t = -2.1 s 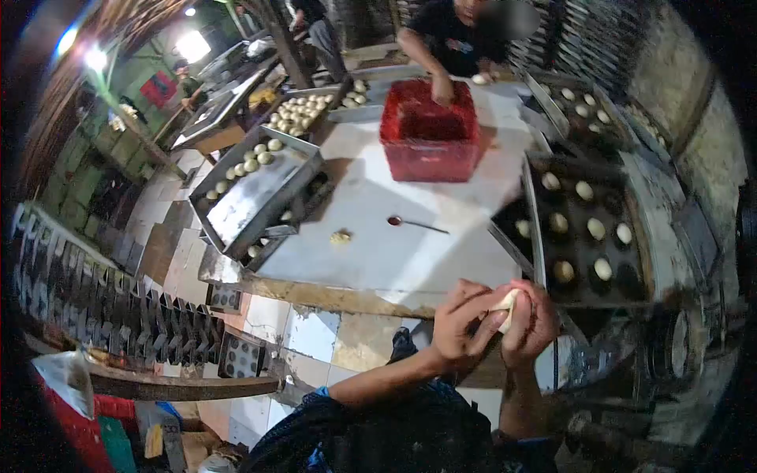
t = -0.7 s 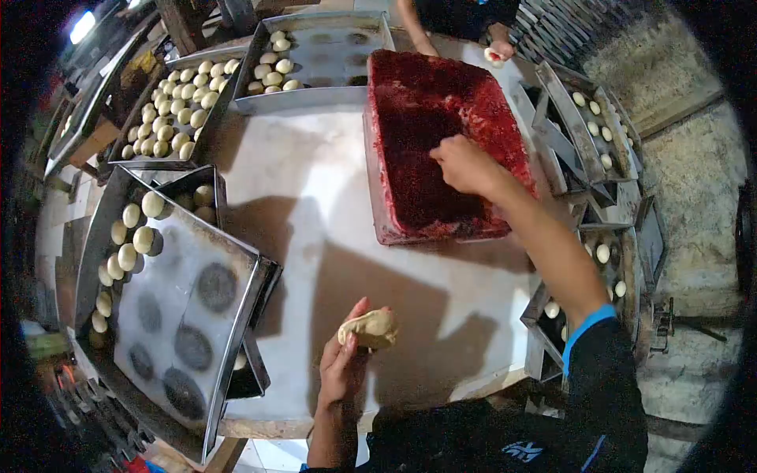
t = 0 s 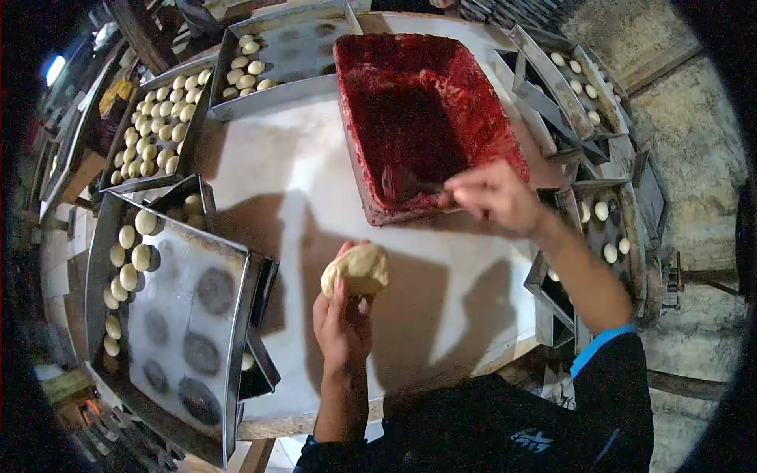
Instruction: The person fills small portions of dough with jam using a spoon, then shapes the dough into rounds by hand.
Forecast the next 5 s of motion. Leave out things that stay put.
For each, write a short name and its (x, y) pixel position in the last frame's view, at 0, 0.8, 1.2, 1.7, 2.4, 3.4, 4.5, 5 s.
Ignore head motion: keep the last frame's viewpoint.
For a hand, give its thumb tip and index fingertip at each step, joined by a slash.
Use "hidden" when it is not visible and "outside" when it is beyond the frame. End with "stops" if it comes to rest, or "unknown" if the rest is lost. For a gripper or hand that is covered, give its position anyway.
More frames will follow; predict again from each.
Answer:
small metal spoon: (423, 188) (435, 284) (437, 307) stops
pale dough ball: (356, 271) (432, 330) (517, 415) (459, 465) (427, 471) (602, 335) (626, 282) (626, 282)
pale dough ball: (141, 257) (141, 257) (141, 257) (141, 257) (141, 257) hidden (140, 249) (537, 446)
left hand: (339, 280)/(346, 253) (459, 377)/(456, 345) (561, 451)/(546, 430) outside outside (634, 351)/(631, 343) (140, 239)/(139, 253) (532, 463)/(537, 451)
right hand: (455, 198)/(442, 196) (502, 347)/(490, 338) (577, 446)/(579, 440) outside outside (647, 338)/(646, 329) (602, 368)/(606, 358) (532, 456)/(541, 439)

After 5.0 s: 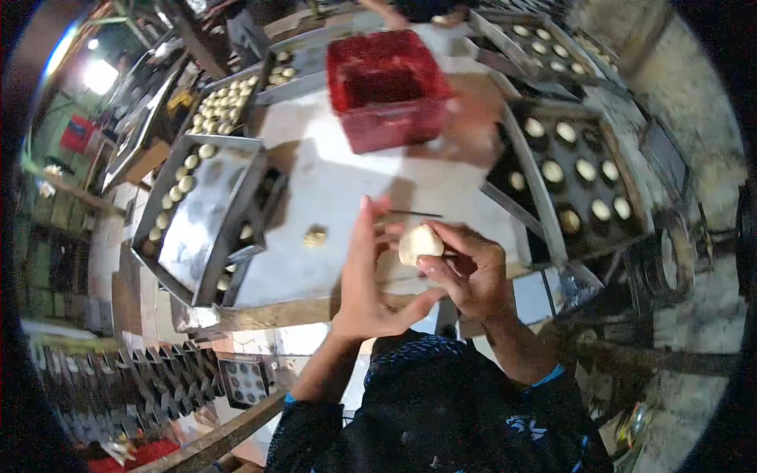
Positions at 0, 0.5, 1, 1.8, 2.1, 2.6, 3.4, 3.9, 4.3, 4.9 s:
small metal spoon: (409, 213) (409, 213) (409, 213) (409, 213) (409, 213) (394, 210) (367, 107) (366, 101) (369, 107) (365, 155)
pale dough ball: (420, 245) (526, 309) (315, 289) (310, 239) (418, 253) (413, 231) (328, 181) (314, 149) (326, 122) (328, 139)
left hand: (426, 285)/(383, 201) (529, 315)/(513, 273) (295, 287)/(317, 274) (306, 240)/(319, 242) (403, 250)/(414, 248) (391, 241)/(404, 231) (318, 193)/(322, 193) (307, 160)/(316, 159) (315, 136)/(325, 132) (315, 147)/(332, 144)
right hand: (420, 266)/(421, 233) (516, 286)/(507, 279) (337, 245)/(332, 246) (354, 292)/(347, 284) (435, 274)/(424, 245) (418, 200)/(412, 202) (368, 91)/(368, 92) (363, 87)/(367, 92) (374, 94)/(375, 97) (372, 146)/(370, 142)

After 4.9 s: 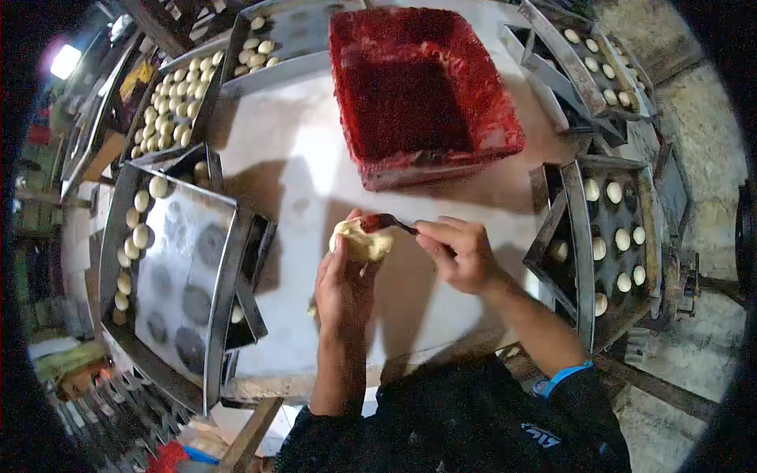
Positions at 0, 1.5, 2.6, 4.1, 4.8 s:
small metal spoon: (397, 223) hidden (431, 265) stops
pale dough ball: (362, 240) (497, 373) outside (480, 434) outside
left hand: (334, 238)/(355, 219) (502, 378)/(483, 348) outside (483, 437)/(465, 434) (454, 463)/outside
right hand: (424, 241)/(418, 228) (506, 394)/(513, 382) outside outside outside

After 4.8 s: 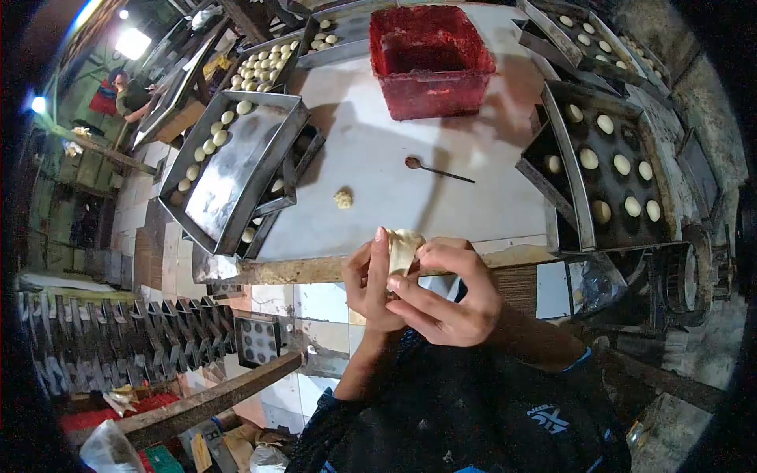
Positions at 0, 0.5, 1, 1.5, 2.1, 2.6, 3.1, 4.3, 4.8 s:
pale dough ball: (402, 252) (379, 256) (394, 254) (397, 244) (346, 283) (323, 298) (434, 255) (636, 160) (628, 130)
left hand: (411, 257)/(375, 229) (381, 263)/(354, 238) (404, 263)/(371, 233) (418, 277)/(383, 218) (340, 300)/(330, 267) (272, 310)/(312, 270) (423, 258)/(446, 237) (640, 183)/(635, 165) (409, 180)/(398, 174)
right hand: (409, 294)/(398, 282) (389, 262)/(386, 236) (400, 283)/(395, 264) (427, 276)/(423, 253) (355, 289)/(358, 259) (315, 302)/(307, 291) (464, 258)/(469, 233) (652, 141)/(646, 140) (620, 120)/(621, 100)

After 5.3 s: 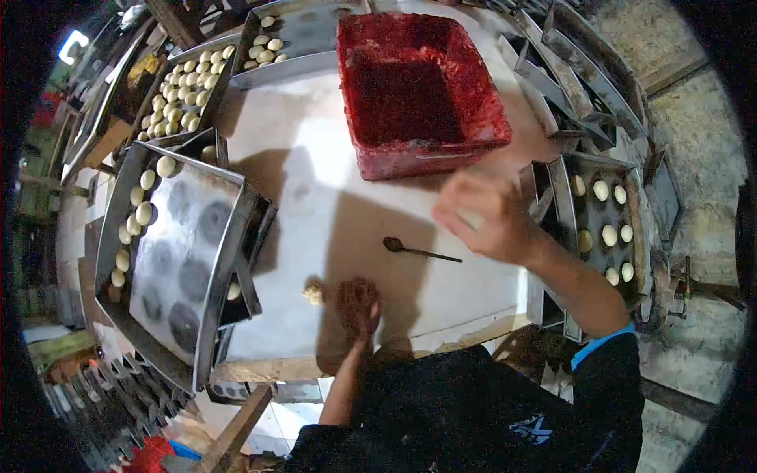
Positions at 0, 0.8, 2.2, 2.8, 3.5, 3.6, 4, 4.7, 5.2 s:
left hand: (368, 288)/(363, 283) (385, 288)/(379, 291) (377, 287)/(367, 277) (377, 295)/(369, 289) (370, 284)/(369, 273) (373, 280)/(366, 271) (377, 279)/(371, 275) (383, 278)/(375, 278) (420, 278)/(416, 275)
right hand: (444, 219)/(444, 210) (353, 101)/(355, 91) (325, 84)/(327, 85) (323, 90)/(326, 90) (367, 86)/(366, 83) (368, 93)/(371, 91) (631, 177)/(618, 169) (604, 287)/(600, 273) (608, 291)/(608, 284)

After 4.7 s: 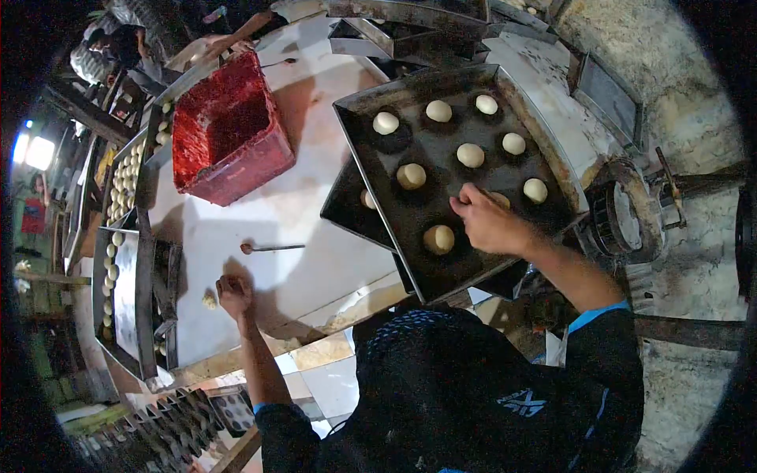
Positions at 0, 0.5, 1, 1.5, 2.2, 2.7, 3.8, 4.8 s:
pale dough ball: (439, 239) (439, 239) (436, 243) (432, 248) (446, 249) (296, 444) outside (408, 367)
left hand: (240, 277)/(235, 279) (259, 270)/(255, 269) (410, 274)/(383, 237) (411, 277)/(389, 242) (403, 289)/(382, 274) (312, 456)/(281, 415) outside (433, 331)/(417, 327)
right hand: (469, 220)/(457, 204) (445, 222)/(444, 213) (436, 257)/(422, 248) (451, 275)/(419, 222) (449, 260)/(431, 244) (305, 455)/(294, 432) outside (436, 384)/(411, 374)

